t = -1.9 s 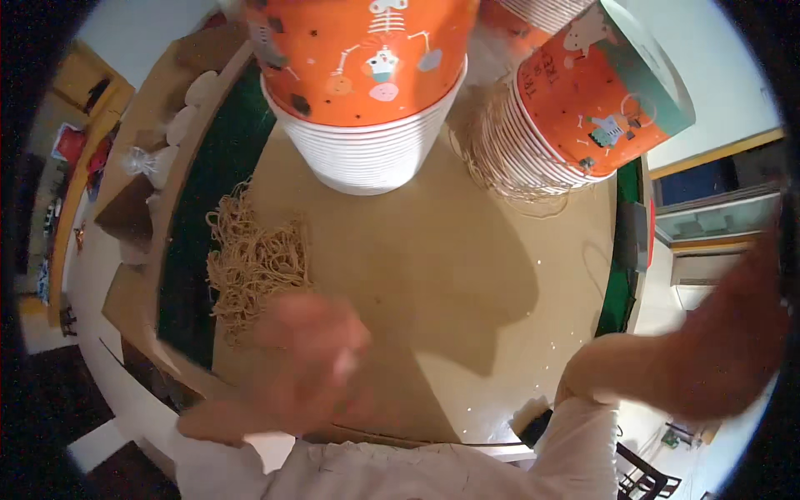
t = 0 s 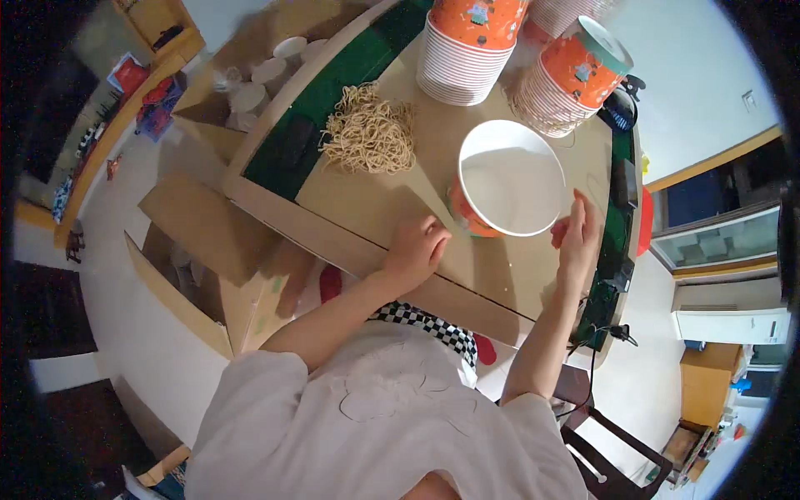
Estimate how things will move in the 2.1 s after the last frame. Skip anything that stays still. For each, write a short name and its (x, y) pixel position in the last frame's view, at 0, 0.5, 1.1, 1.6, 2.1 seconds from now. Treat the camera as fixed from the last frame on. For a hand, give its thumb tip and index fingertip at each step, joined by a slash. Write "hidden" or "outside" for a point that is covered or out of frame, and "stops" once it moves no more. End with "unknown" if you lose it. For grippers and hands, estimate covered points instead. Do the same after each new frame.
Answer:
bunch of tan twine cords: (370, 129) (370, 129) (378, 133) (375, 111) (370, 81)
left hand: (445, 243)/(446, 239) (393, 201)/(395, 193) (370, 141)/(366, 139) (379, 52)/(376, 59) outside
right hand: (573, 206)/(570, 197) (517, 254)/(519, 245) (521, 255)/(524, 249) (518, 253)/(520, 244) (513, 253)/(512, 245)

